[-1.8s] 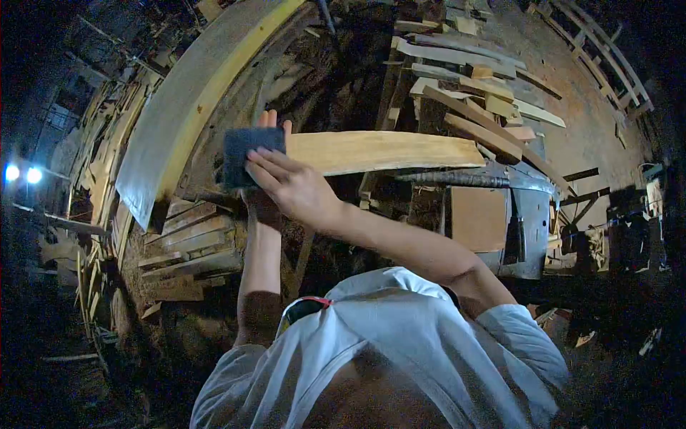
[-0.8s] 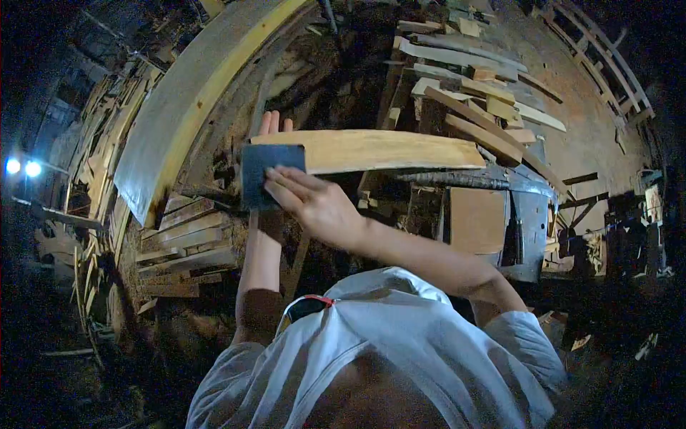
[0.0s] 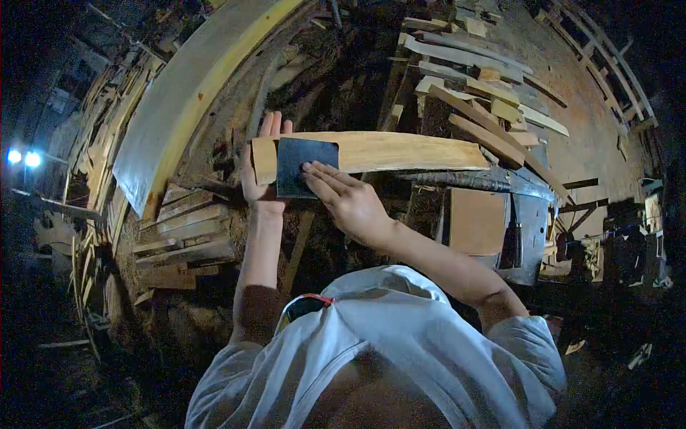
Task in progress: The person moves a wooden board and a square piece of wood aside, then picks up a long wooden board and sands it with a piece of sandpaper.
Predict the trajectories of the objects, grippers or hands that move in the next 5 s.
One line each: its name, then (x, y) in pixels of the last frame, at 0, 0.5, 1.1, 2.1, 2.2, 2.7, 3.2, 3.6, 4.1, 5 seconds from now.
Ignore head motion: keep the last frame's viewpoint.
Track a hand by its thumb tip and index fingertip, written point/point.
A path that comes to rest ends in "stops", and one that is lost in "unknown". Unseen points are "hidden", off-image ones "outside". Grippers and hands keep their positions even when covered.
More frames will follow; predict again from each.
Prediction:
dark square sandpaper: (307, 168) (307, 127) (323, 145) (289, 149) (292, 146) (327, 159) (376, 161) (426, 148) (384, 129) (365, 135)
left hand: (247, 141)/(268, 116) (247, 132)/(280, 109) (244, 124)/(277, 106) (250, 120)/(279, 97) (248, 116)/(277, 96) (278, 152)/(287, 139) (276, 148)/(286, 133) (271, 142)/(283, 135) (269, 135)/(284, 129) (255, 144)/(282, 133)
right hand: (325, 198)/(310, 174) (321, 154)/(310, 128) (341, 176)/(329, 146) (299, 182)/(287, 154) (309, 181)/(295, 154) (351, 190)/(335, 167) (388, 189)/(384, 167) (421, 177)/(430, 151) (393, 159)/(388, 138) (373, 162)/(368, 143)

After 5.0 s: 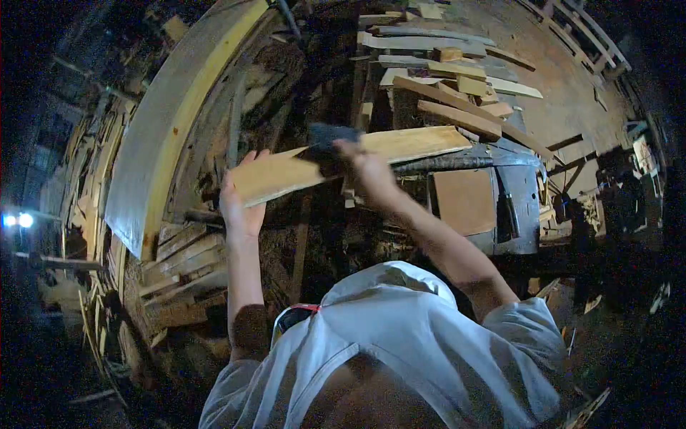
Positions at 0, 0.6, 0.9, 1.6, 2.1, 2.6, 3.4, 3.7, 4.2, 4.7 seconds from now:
long pale wooden board: (355, 156) (354, 150) (358, 151) (361, 156) (362, 155) (359, 160) (357, 155) (359, 151) (366, 148) (367, 150)
dark square sandpaper: (333, 139) (303, 142) (317, 163) (340, 160) (341, 158) (360, 133) (368, 131) (349, 158) (338, 144) (328, 138)
left hand: (229, 169)/(254, 153) (215, 159)/(249, 144) (248, 163)/(253, 145) (253, 171)/(258, 155) (249, 169)/(255, 153) (247, 168)/(256, 150) (243, 162)/(256, 145) stops
right hand: (346, 163)/(338, 146) (320, 165)/(307, 143) (337, 187)/(321, 167) (356, 182)/(345, 161) (354, 182)/(343, 158) (366, 166)/(360, 141) (373, 157)/(367, 140) (355, 179)/(349, 158) (347, 171)/(336, 146) (335, 166)/(324, 142)

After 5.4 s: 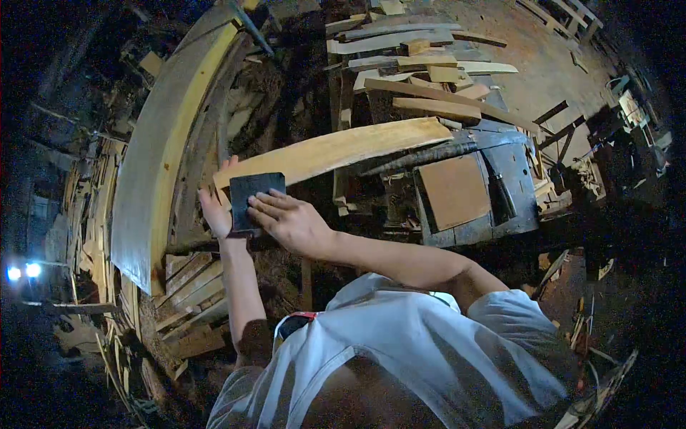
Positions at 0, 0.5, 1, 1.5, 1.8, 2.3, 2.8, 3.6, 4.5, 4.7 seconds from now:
long pale wooden board: (331, 151) (337, 142) (334, 150) (336, 151) (344, 148) (343, 149) (350, 147) stops
dark square sandpaper: (257, 199) (229, 154) (260, 163) (336, 144) (351, 132) (365, 141) (380, 132) (387, 125) (346, 120) (343, 131)
left hand: (204, 181)/(223, 162) (199, 184)/(218, 163) (211, 178)/(224, 159) (198, 200)/(217, 160) (223, 187)/(221, 159) (242, 168)/(228, 151) (242, 171)/(228, 155) (243, 174)/(229, 155) (248, 169)/(239, 148) (247, 168)/(240, 147)
right hand: (272, 231)/(256, 209) (234, 185)/(223, 167) (275, 181)/(259, 164) (348, 170)/(338, 143) (361, 166)/(353, 136) (375, 161)/(369, 139) (390, 157)/(384, 136) (389, 155)/(388, 128) (355, 140)/(344, 128) (356, 153)/(344, 131)

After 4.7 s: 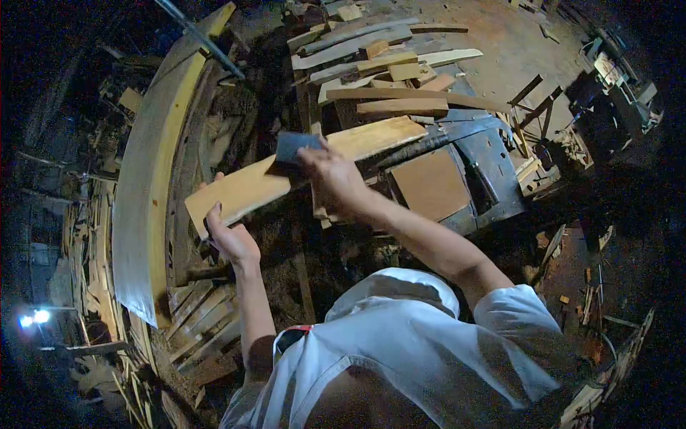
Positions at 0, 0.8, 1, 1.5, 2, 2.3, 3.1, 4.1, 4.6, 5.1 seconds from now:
long pale wooden board: (307, 164) (309, 162) (308, 160) (311, 158) (315, 154) (320, 147) (331, 137) (293, 124) stops
dark square sandpaper: (300, 150) (365, 137) (374, 135) (372, 142) (392, 129) (402, 124) (405, 126) (346, 112) (362, 106) (360, 106)
left hand: (212, 203)/(205, 183) (211, 203)/(204, 182) (212, 202)/(203, 182) (211, 199)/(203, 178) (209, 195)/(202, 176) (213, 186)/(203, 164) (212, 164)/(205, 143) (187, 133)/(191, 112) (190, 131)/(193, 111) (195, 137)/(196, 118)
right hand: (317, 169)/(301, 151) (376, 162)/(369, 145) (382, 158)/(375, 142) (383, 159)/(379, 145) (400, 150)/(396, 139) (404, 138)/(404, 131) (408, 141)/(403, 128) (350, 132)/(346, 116) (350, 124)/(351, 113) (350, 123)/(351, 113)

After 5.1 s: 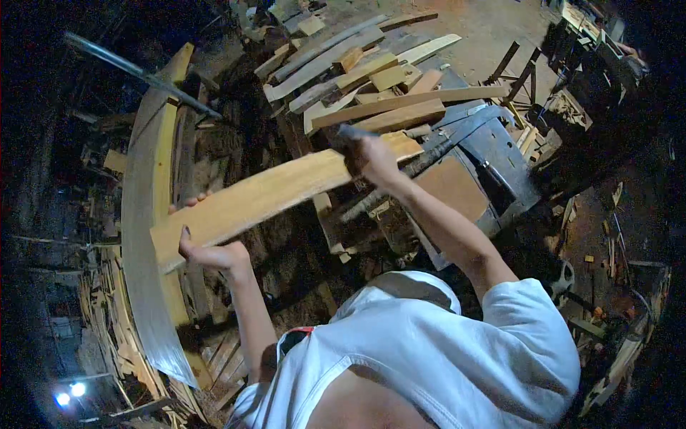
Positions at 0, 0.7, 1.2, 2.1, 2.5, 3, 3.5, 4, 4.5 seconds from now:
long pale wooden board: (286, 186) (295, 173) (295, 176) (288, 183) (305, 188) (329, 196) (325, 201) stops
dark square sandpaper: (355, 135) (378, 131) (394, 128) (385, 144) (462, 180) (440, 181) (445, 164) (425, 169) (433, 165)
left hand: (184, 228)/(178, 203) (178, 214)/(175, 189) (177, 222)/(171, 194) (151, 262)/(153, 228) (145, 254)/(153, 221) (171, 228)/(185, 187) (178, 231)/(187, 195) (180, 228)/(186, 191) (182, 225)/(187, 190)
right hand: (348, 158)/(347, 145) (377, 146)/(372, 134) (391, 144)/(389, 130) (392, 170)/(386, 153) (457, 194)/(458, 175) (436, 200)/(436, 186) (436, 179)/(433, 169) (426, 179)/(422, 172) (436, 184)/(432, 179)

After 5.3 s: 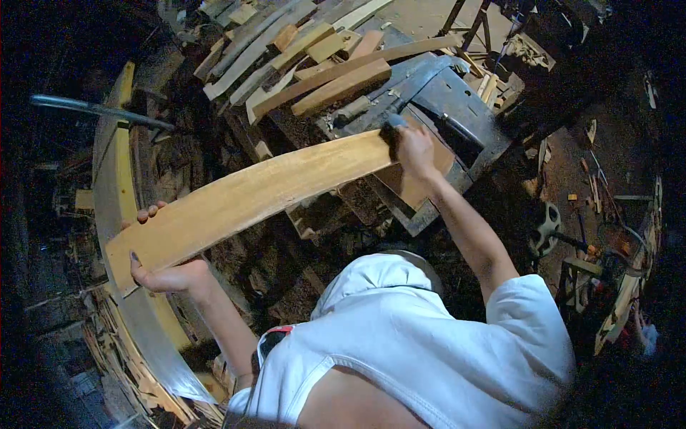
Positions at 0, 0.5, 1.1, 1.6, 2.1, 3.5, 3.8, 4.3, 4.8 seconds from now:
long pale wooden board: (260, 190) (256, 197) (255, 200) (262, 195) (285, 174) (276, 177) (269, 181) (271, 182) (264, 184)
dark square sandpaper: (398, 123) (387, 122) (352, 135) (391, 124) (411, 142) (418, 146) (419, 144) (408, 148) (415, 140)
left hand: (134, 254)/(131, 218) (137, 259)/(131, 223) (137, 262)/(129, 227) (131, 265)/(123, 222) (118, 251)/(103, 199) (120, 251)/(107, 203) (123, 249)/(111, 204) stops
right hand: (401, 139)/(397, 129) (389, 140)/(381, 127) (357, 152)/(343, 142) (384, 136)/(382, 131) (407, 156)/(406, 143) (422, 163)/(417, 151) (423, 161)/(419, 154) (415, 171)/(411, 165) (414, 154)/(414, 151)

